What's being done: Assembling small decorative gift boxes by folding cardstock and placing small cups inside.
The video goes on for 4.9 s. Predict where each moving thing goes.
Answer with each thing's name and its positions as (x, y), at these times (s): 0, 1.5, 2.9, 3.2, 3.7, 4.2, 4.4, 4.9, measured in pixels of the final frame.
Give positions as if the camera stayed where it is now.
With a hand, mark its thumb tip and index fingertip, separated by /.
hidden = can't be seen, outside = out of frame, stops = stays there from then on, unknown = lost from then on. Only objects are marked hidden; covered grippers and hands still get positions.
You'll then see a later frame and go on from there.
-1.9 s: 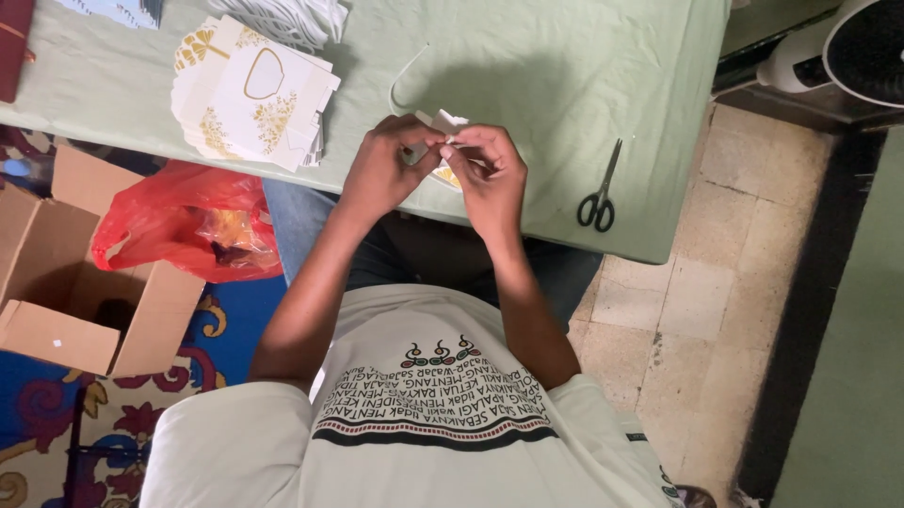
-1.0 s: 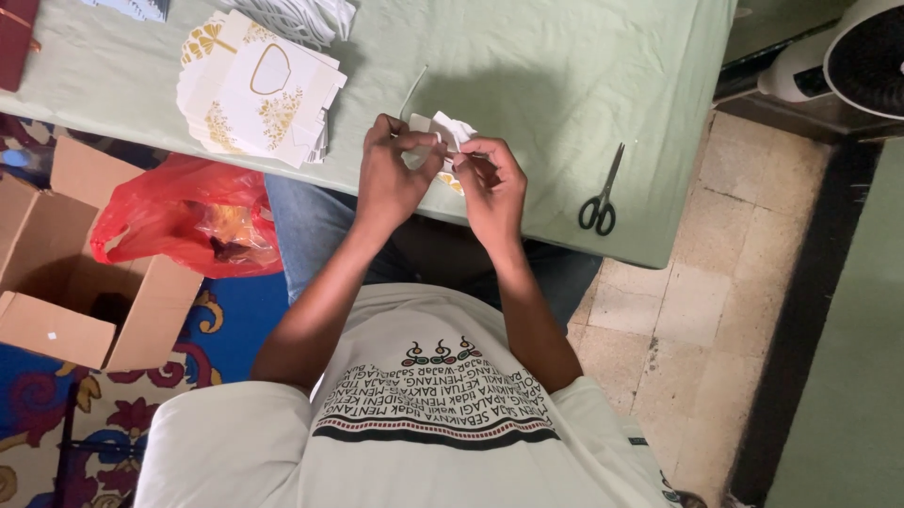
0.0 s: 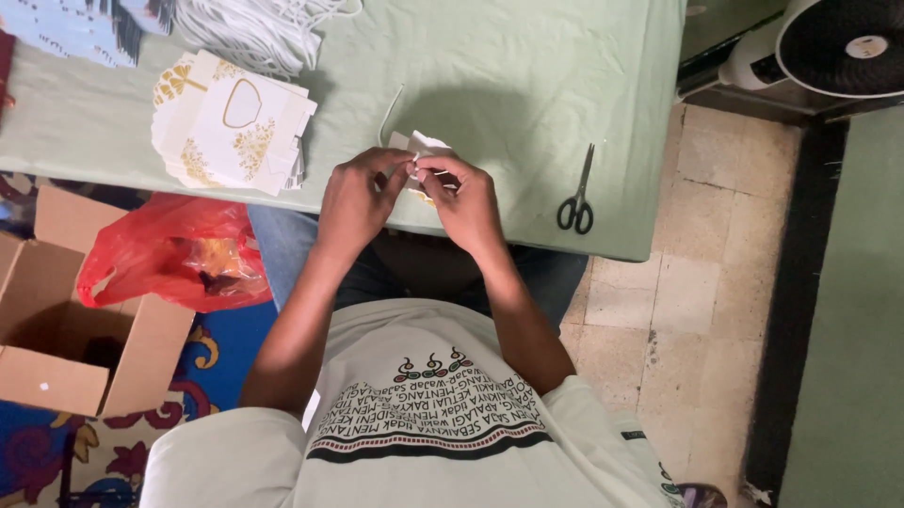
white cord handle: (381, 133) (387, 124) (386, 125) (389, 123) (386, 117) stops
left hand: (404, 163)/(414, 159) (407, 159)/(409, 156) (420, 166)/(424, 159) (426, 165)/(423, 150) (417, 172)/(409, 139) (411, 176)/(410, 149) (416, 176)/(413, 152) (417, 158)/(410, 147)
right hand: (420, 173)/(414, 161) (418, 161)/(426, 151) (441, 161)/(454, 145) (451, 153)/(468, 144) (415, 173)/(413, 150) (423, 182)/(422, 170) (421, 183)/(419, 166) (419, 162)/(425, 148)

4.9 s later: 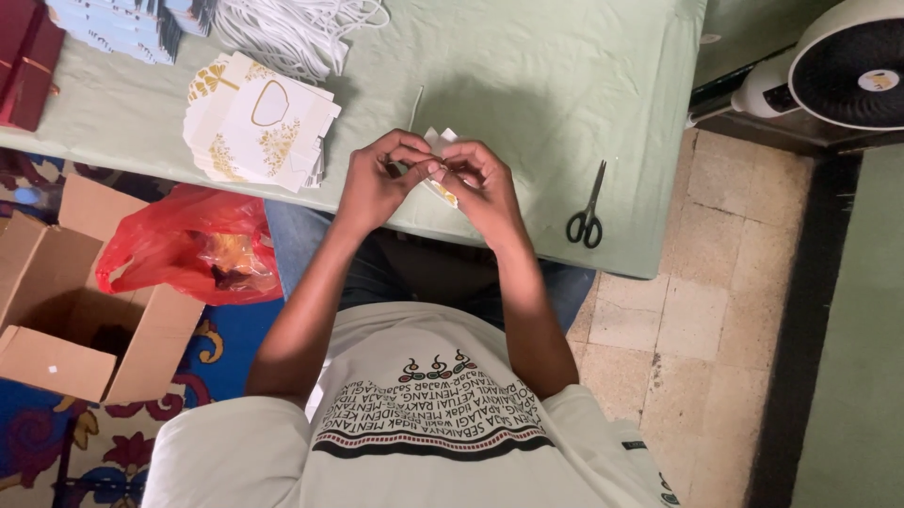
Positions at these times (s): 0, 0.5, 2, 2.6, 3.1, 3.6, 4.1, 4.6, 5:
small white and gold gift box: (442, 159) (442, 162) (460, 170) (453, 171) (452, 176) (439, 173) (430, 183) (411, 195) (444, 256)
white cord handle: (412, 123) (409, 126) (413, 124) (372, 135) (434, 120) (451, 134) (449, 155) (460, 172) (492, 236)
left hand: (435, 164)/(429, 153) (427, 159)/(401, 139) (399, 102)/(376, 95) (364, 95)/(362, 71) (425, 121)/(452, 121) (458, 115)/(470, 112) (470, 201)/(441, 189) (438, 215)/(435, 203) (415, 244)/(431, 244)
right hand: (437, 168)/(443, 155) (445, 173)/(444, 166) (471, 199)/(469, 185) (464, 199)/(462, 194) (496, 148)/(505, 119) (480, 174)/(469, 169) (468, 186)/(458, 187) (474, 197)/(456, 215) (456, 269)/(464, 256)

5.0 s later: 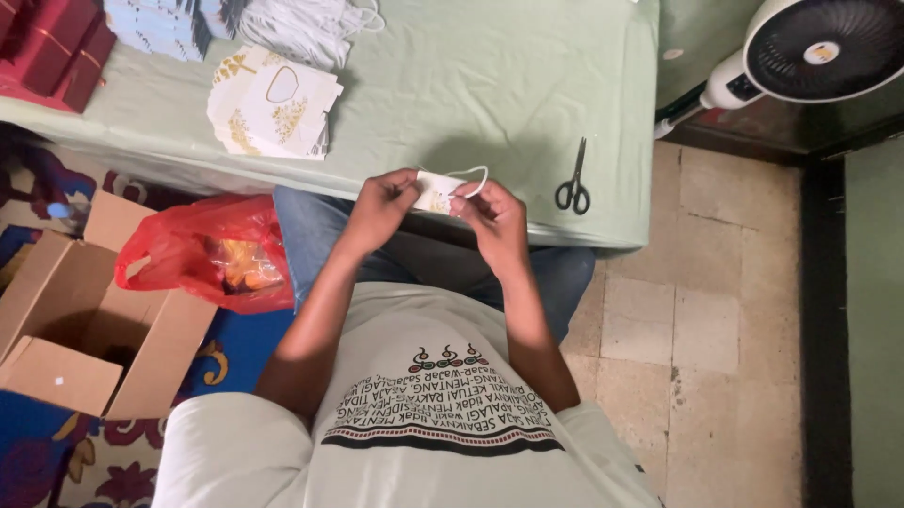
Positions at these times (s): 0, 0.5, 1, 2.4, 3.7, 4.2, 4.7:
small white and gold gift box: (439, 193) (442, 202) (440, 203) (469, 180) (471, 171) stops
white cord handle: (482, 169) (463, 181) (453, 188) (499, 160) (512, 168) stops
left hand: (414, 191)/(427, 190) (419, 197)/(434, 190) (430, 194)/(439, 188) (479, 195)/(481, 179) (488, 175)/(488, 168) (486, 185)/(492, 173) (484, 176)/(494, 166)
right hand: (450, 201)/(457, 192) (455, 201)/(457, 195) (450, 207)/(454, 198) (484, 187)/(494, 178) (500, 188)/(501, 184) (508, 182)/(504, 188) (514, 179)/(511, 182)

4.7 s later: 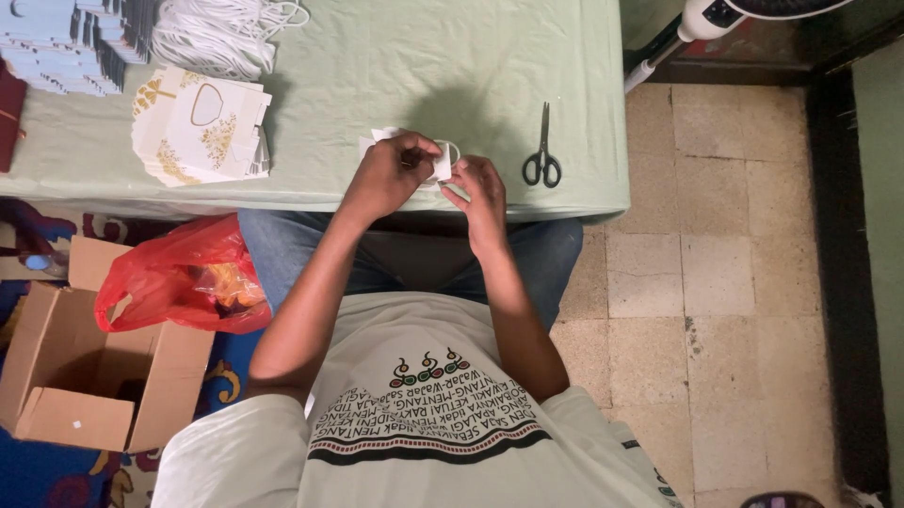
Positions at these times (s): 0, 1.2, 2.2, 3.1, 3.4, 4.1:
white cord handle: (453, 148) (431, 156) (433, 160) (438, 160) (435, 161) (434, 152)
right hand: (460, 161)/(459, 164) (433, 180)/(432, 165) (431, 167)/(429, 158) (442, 162)/(439, 153) (446, 160)/(442, 153) (438, 170)/(435, 157)

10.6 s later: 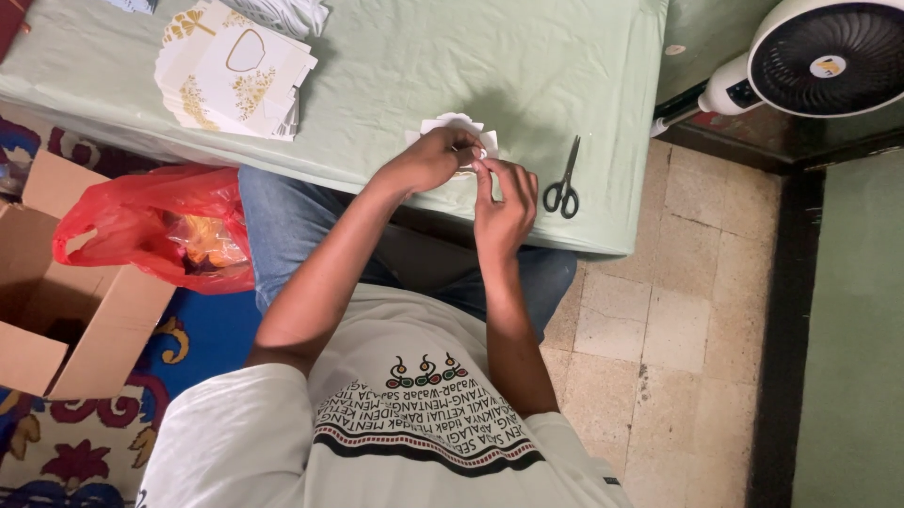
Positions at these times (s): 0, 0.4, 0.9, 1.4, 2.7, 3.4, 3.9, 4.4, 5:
left hand: (474, 150)/(484, 154) (477, 154)/(487, 152) (480, 162)/(488, 156) (479, 162)/(488, 158) (486, 169)/(491, 162) (483, 166)/(486, 161) (491, 164)/(492, 159) (490, 168)/(492, 159) (485, 159)/(492, 159)
right hand: (475, 165)/(482, 162) (483, 158)/(488, 157) (488, 162)/(494, 162) (496, 161)/(496, 151) (491, 162)/(501, 145) (507, 153)/(508, 152) stops

